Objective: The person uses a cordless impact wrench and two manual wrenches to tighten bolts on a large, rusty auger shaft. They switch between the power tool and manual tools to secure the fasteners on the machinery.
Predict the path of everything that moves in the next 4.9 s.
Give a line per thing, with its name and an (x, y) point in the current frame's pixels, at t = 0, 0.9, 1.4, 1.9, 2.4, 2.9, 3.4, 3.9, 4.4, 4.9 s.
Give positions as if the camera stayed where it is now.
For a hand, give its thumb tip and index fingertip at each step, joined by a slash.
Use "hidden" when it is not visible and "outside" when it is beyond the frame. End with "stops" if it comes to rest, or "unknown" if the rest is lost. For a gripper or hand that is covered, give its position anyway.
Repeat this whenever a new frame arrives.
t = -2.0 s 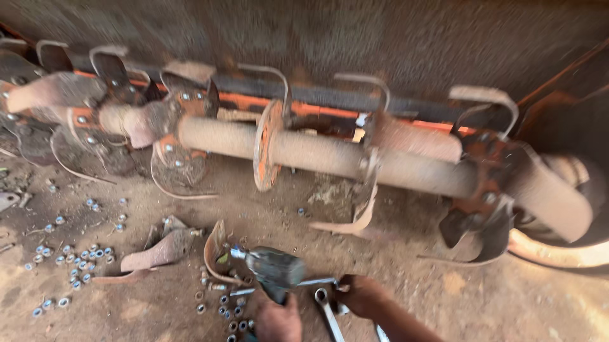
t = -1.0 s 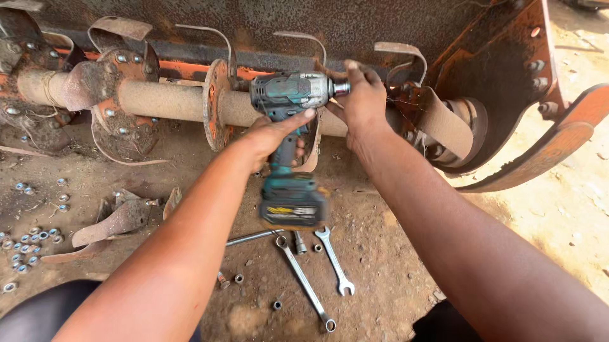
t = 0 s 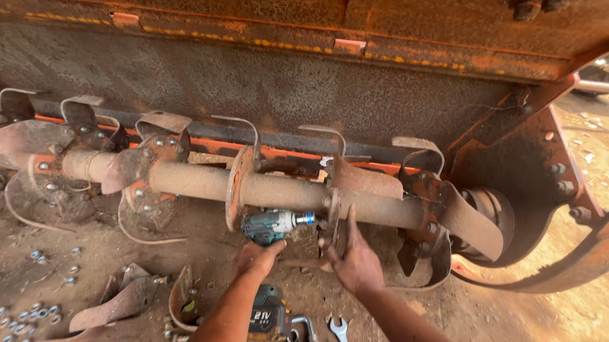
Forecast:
teal cordless impact wrench: (266, 256) (278, 243) (282, 245) (280, 247) (278, 244) (278, 245) (277, 243) (276, 243) (270, 250) (247, 308)
left hand: (284, 243)/(264, 249) (289, 248)/(253, 237) (288, 247)/(268, 248) (289, 246)/(272, 249) (290, 245)/(266, 243) (290, 244)/(269, 245) (290, 243)/(273, 244) (297, 243)/(277, 239) (288, 245)/(266, 247) (259, 296)/(237, 297)
right hand: (322, 242)/(360, 206) (311, 267)/(338, 236) (310, 267)/(339, 243) (309, 266)/(338, 240) (308, 268)/(339, 241) (308, 268)/(340, 239) (311, 268)/(340, 237) (311, 268)/(337, 237) (312, 268)/(340, 238) (323, 298)/(338, 280)

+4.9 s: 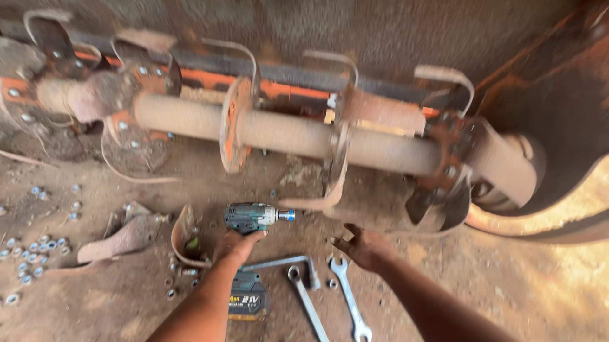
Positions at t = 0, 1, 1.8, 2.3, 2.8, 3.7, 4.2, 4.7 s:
teal cordless impact wrench: (247, 249) (262, 258) stops
silver offset ring wrench: (308, 306) (324, 277) (339, 228) (164, 212) (282, 160) (252, 138) (267, 188) (260, 205)
silver open-end wrench: (350, 299) (351, 280) (373, 240) (357, 227) (354, 165) (354, 180) (270, 202) (316, 198)
left hand: (263, 234)/(241, 234) (316, 274)/(300, 283) (317, 236)/(313, 242) (282, 188)/(280, 185) (308, 179)/(306, 179) (295, 189)/(293, 189) (315, 167)/(311, 175) (315, 174)/(310, 177)
right hand: (329, 239)/(346, 221) (338, 300)/(357, 306) (352, 244)/(358, 248) (367, 205)/(361, 195) (353, 177)/(355, 186) (349, 182)/(350, 189) (347, 185)/(346, 194) (348, 183)/(347, 189)

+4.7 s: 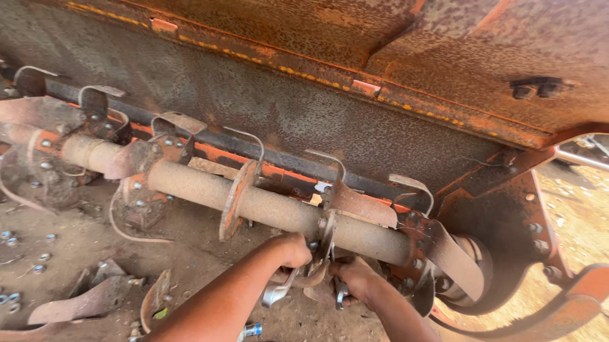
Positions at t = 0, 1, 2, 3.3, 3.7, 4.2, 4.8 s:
silver offset ring wrench: (288, 280) (295, 286) (298, 285) (271, 266) (284, 247) (279, 258) (284, 261)
left hand: (301, 256)/(296, 258) (330, 279)/(303, 266) (299, 298)/(292, 270) (292, 252)/(288, 259) (298, 249)/(290, 253) (297, 253)/(289, 258) (302, 256)/(299, 260)
right hand: (330, 268)/(328, 273) (333, 257)/(330, 264) (327, 263)/(325, 270) (330, 268)/(326, 277) (329, 270)/(327, 274) (328, 268)/(325, 275) (329, 274)/(330, 289)

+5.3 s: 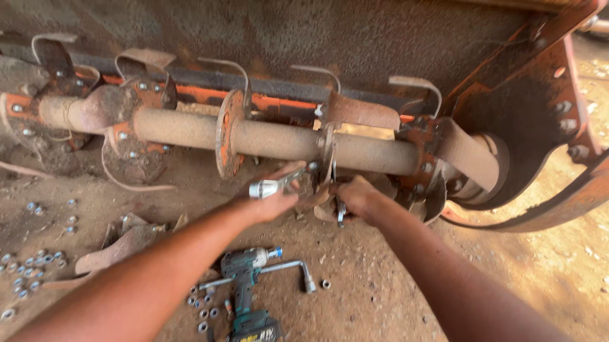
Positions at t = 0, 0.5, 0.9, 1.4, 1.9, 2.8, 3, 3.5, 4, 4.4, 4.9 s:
silver offset ring wrench: (285, 181) (302, 147) (313, 110) (271, 140) (285, 202) (293, 200) (293, 153) (298, 113) (310, 111) (268, 139) (279, 179)
left hand: (294, 195)/(299, 168) (317, 139)/(304, 147) (314, 111)/(309, 125) (287, 139)/(284, 145) (302, 185)/(304, 179) (308, 175)/(306, 174) (312, 144)/(299, 164) (305, 124)/(303, 121) (314, 126)/(304, 140) (290, 140)/(283, 163) (299, 165)/(299, 157)
right hand: (327, 188)/(328, 201) (327, 189)/(324, 189) (327, 191)/(324, 191) (328, 190)/(327, 191) (329, 189)/(325, 189) (327, 191)/(323, 189) (327, 194)/(322, 190) (328, 195)/(322, 187) (326, 196)/(321, 192) (324, 194)/(321, 195) (325, 195)/(321, 188)

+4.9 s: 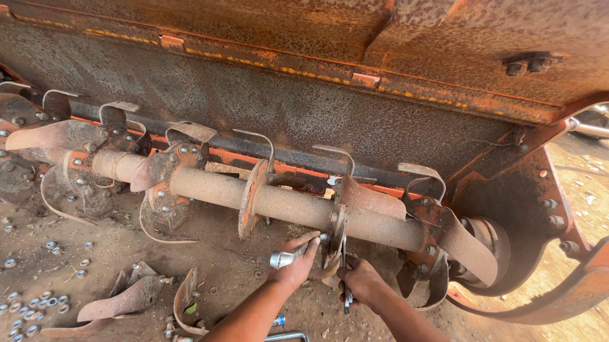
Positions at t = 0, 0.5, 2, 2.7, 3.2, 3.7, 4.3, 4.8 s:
silver offset ring wrench: (298, 252) (311, 258) (324, 189) (319, 193) (329, 196) (298, 218) (304, 263) (313, 259)
left hand: (318, 241)/(318, 233) (330, 242)/(325, 238) (334, 177)/(325, 188) (326, 199)/(314, 204) (329, 215)/(322, 218) (310, 221)/(304, 222) (320, 245)/(321, 234) (332, 240)/(326, 245)
right hand: (338, 272)/(335, 264) (338, 270)/(338, 257) (338, 274)/(339, 262) (332, 279)/(337, 270) (329, 282)/(346, 266) (327, 276)/(334, 269) (329, 276)/(336, 271) (336, 276)/(337, 269)

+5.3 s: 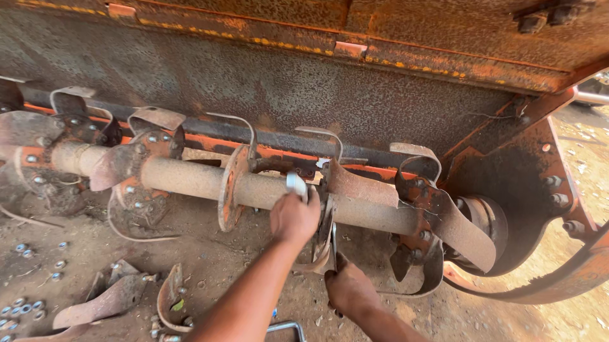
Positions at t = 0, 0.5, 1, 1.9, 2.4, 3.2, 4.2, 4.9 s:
silver offset ring wrench: (303, 197) (308, 174) (309, 178) (302, 267) (300, 260) (307, 237) (307, 187) (278, 245)
left hand: (313, 190)/(306, 204) (315, 189)/(313, 192) (309, 197)/(301, 198) (309, 243)/(315, 231) (311, 238)/(317, 227) (324, 231)/(322, 243) (313, 208)/(312, 218) (300, 234)/(298, 230)
right hand: (331, 274)/(334, 260) (330, 270)/(331, 257) (327, 272)/(334, 260) (318, 268)/(328, 265) (322, 270)/(326, 261) (334, 274)/(338, 280) (331, 289)/(343, 261) (329, 275)/(332, 274)

